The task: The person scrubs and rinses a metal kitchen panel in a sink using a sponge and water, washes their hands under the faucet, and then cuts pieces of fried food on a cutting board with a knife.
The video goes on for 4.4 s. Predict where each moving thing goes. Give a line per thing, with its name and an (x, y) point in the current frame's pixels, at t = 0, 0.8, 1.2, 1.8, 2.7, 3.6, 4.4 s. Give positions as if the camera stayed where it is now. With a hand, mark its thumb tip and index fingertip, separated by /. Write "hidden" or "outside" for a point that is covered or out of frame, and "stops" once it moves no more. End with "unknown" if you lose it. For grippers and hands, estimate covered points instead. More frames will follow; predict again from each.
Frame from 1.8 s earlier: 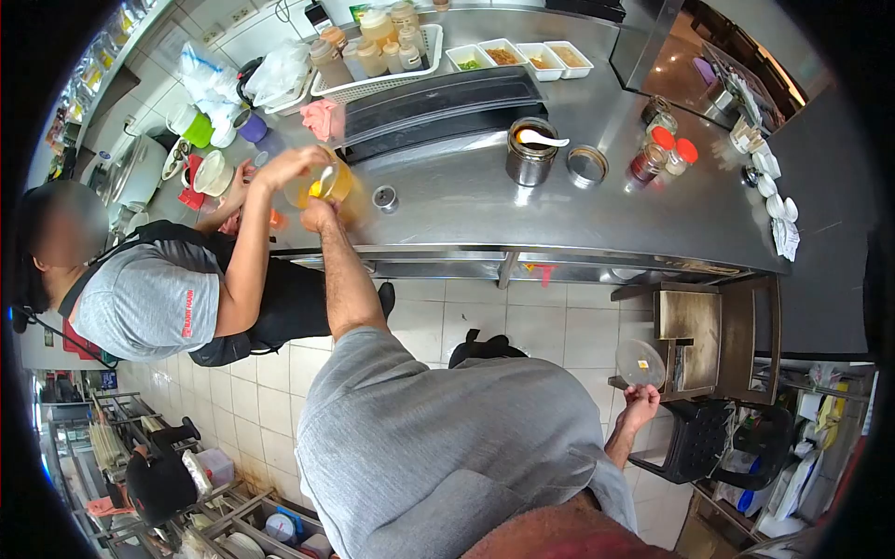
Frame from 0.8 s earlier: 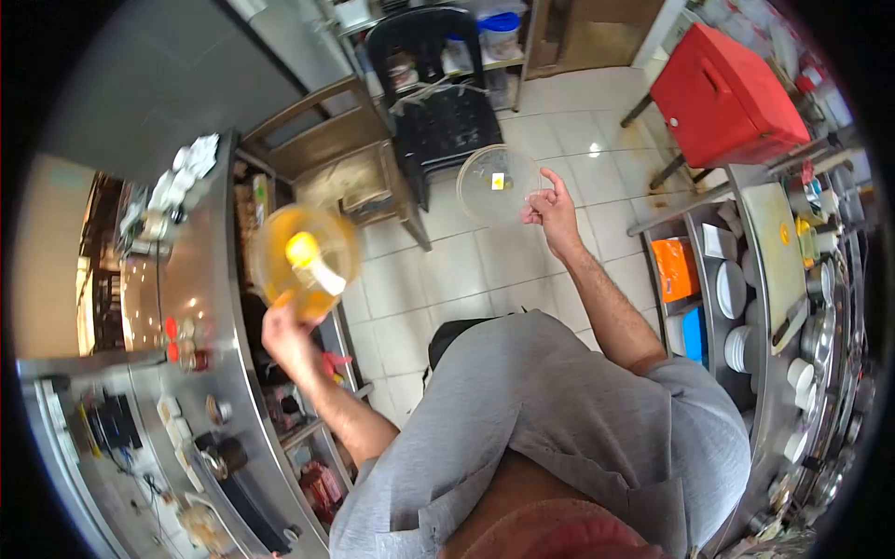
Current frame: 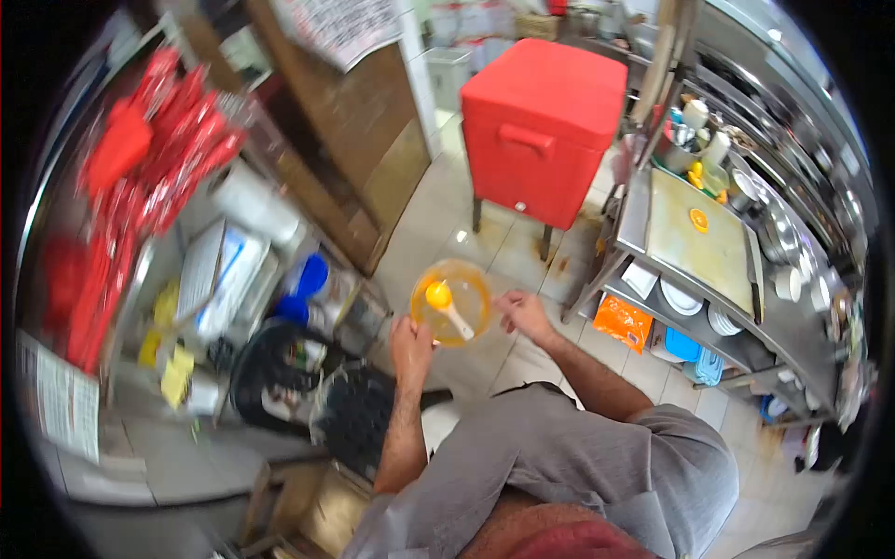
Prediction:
clear plastic container with orange residue: (452, 302) (406, 128) (409, 93) (450, 65) (474, 35) (408, 35) (361, 37)
clear round plastic lid: hidden hidden hidden (448, 76) (474, 41) (413, 39) (365, 40)
white measuring spoon with orange residue: (447, 305) (405, 127) (410, 91) (450, 64) (463, 25) (377, 29) (297, 44)
left hand: (420, 324)/(417, 334) (419, 138)/(415, 137) (414, 101)/(413, 104) (443, 62)/(443, 64) (456, 27)/(456, 28) (376, 31)/(375, 32) (300, 43)/(299, 43)
right hand: (493, 298)/(497, 311) (427, 130)/(430, 136) (423, 96)/(426, 101) (460, 68)/(461, 72) (482, 35)/(482, 38) (416, 33)/(416, 35) (367, 35)/(368, 36)

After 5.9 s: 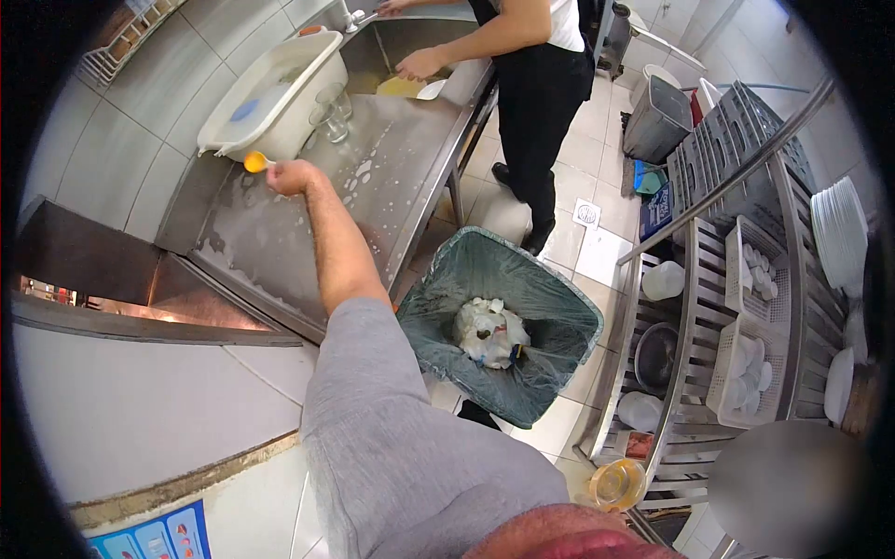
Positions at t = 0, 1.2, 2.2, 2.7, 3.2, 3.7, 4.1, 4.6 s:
clear plastic container with orange residue: (617, 485) (608, 522) outside outside outside outside outside hidden
clear round plastic lid: hidden (578, 535) outside outside outside outside outside hidden
left hand: (274, 168)/(279, 163) (374, 130)/(378, 135) outside outside outside outside outside outside
right hand: (613, 508)/(608, 508) (597, 545)/(587, 546) outside outside outside outside outside unknown

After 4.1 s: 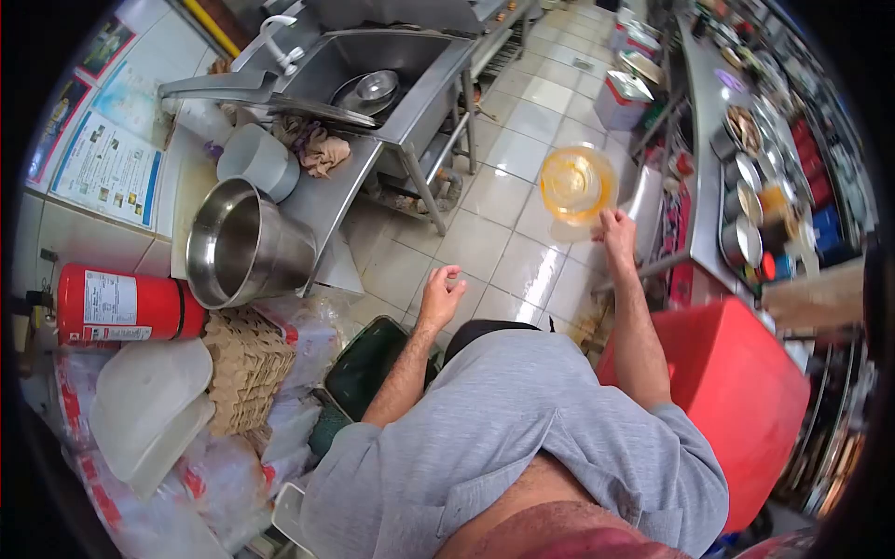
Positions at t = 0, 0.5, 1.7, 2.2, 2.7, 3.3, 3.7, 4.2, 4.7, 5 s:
clear plastic container with orange residue: (576, 184) (410, 31) (407, 108) stops
white plastic tub: (259, 164) (259, 164) hidden hidden hidden hidden (238, 159) (270, 158) (289, 156) (297, 164)
left hand: (463, 283)/(456, 269) (421, 124)/(412, 114) (394, 104)/(381, 103) (392, 93)/(378, 90) (358, 109)/(343, 108) (297, 138)/(278, 140) (275, 159)/(262, 155) (301, 162)/(288, 159) (253, 163)/(248, 160) (272, 158)/(272, 158)
right hand: (603, 210)/(598, 215) (440, 23)/(444, 28) (377, 89)/(383, 96) (381, 98)/(388, 95) (371, 68)/(372, 67) (372, 76)/(370, 73) (358, 125)/(352, 128) (267, 167)/(260, 171) (272, 160)/(259, 163) (277, 143)/(273, 141)

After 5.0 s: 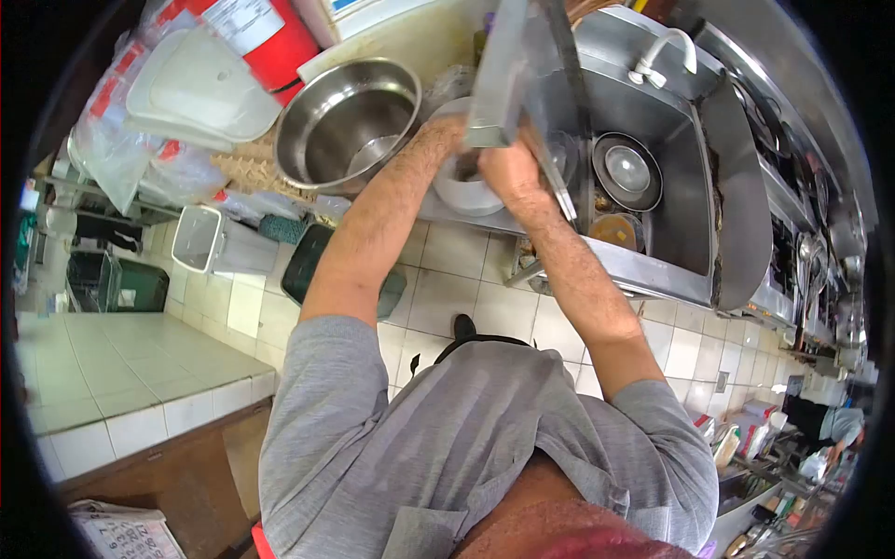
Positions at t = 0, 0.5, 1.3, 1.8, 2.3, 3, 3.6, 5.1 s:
white plastic tub: (467, 170) (473, 190) (488, 182) (508, 179) (508, 179) hidden hidden hidden
blue-green scrubbing sponge: hidden hidden (515, 185) (562, 250) (612, 192) (581, 164) (564, 26) (578, 164)
large stainless steel panel: (538, 105) (538, 105) (538, 105) (538, 105) (538, 105) (533, 74) (548, 83) (567, 86)
left hand: (480, 121)/(482, 121) (510, 124)/(512, 123) (496, 115)/(503, 108) (498, 177)/(494, 159) (534, 172)/(486, 117) (490, 108)/(457, 96) (499, 121)/(466, 107) (501, 119)/(461, 106)
right hand: (483, 134)/(485, 128) (478, 151)/(469, 120) (511, 217)/(509, 201) (589, 239)/(568, 215) (622, 175)/(622, 156) (576, 144)/(573, 140) (552, 28)/(554, 27) (571, 155)/(571, 149)

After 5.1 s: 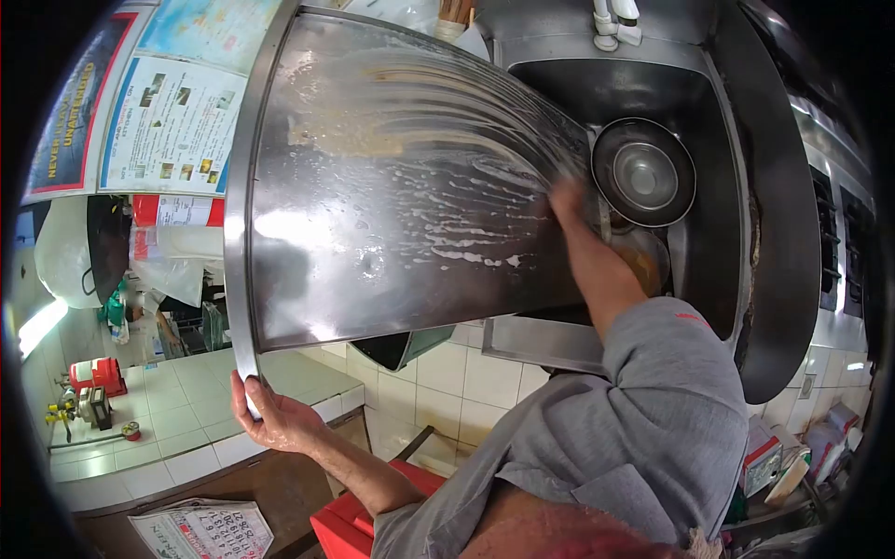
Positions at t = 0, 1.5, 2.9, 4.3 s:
small steel bowl: (645, 176) (645, 176) (644, 172) (478, 8)
blue-green scrubbing sponge: (566, 184) (428, 167) (480, 212) (416, 66)
left hand: (245, 387)/(233, 379) (454, 193)/(450, 162) (489, 226)/(480, 184) (433, 58)/(419, 40)
right hand: (553, 177)/(554, 167) (632, 35)/(639, 37) (644, 177)/(646, 194) (506, 15)/outside

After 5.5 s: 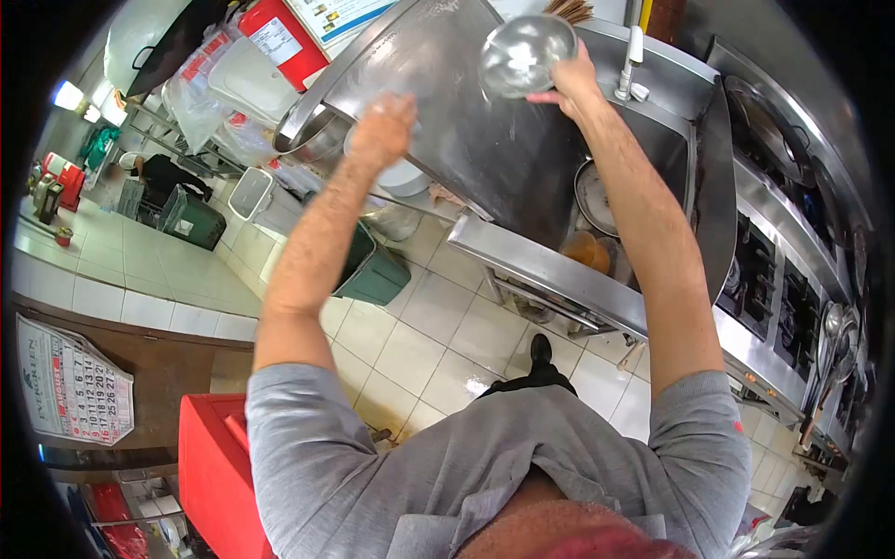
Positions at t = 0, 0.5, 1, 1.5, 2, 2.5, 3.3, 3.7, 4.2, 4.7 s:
small steel bowl: (529, 56) (540, 88) (616, 186) (626, 192) (597, 178) (597, 178) (597, 178) (597, 178) (597, 178) hidden
blue-green scrubbing sponge: (390, 112) (480, 92) (528, 103) (528, 126) (545, 163) (342, 144) (395, 167) (428, 183) (366, 71) outside
large stainless steel panel: (447, 105) (447, 105) (447, 105) (447, 105) (447, 105) (447, 105) (464, 79) (486, 59) (468, 86) (424, 88)
left hand: (407, 132)/(417, 107) (494, 108)/(494, 97) (537, 109)/(532, 91) (540, 138)/(532, 123) (535, 182)/(524, 147) (316, 174)/(288, 168) (314, 109)/(317, 85) (341, 94)/(348, 54) (324, 87)/(317, 71) (338, 78)/(320, 62)
right hand: (546, 65)/(556, 36) (557, 98)/(576, 67) (623, 191)/(641, 181) (609, 181)/(623, 180) (539, 159)/(545, 147) (354, 155)/(345, 139) (360, 119)/(367, 111) (430, 165)/(429, 155) (367, 50)/(380, 46) outside

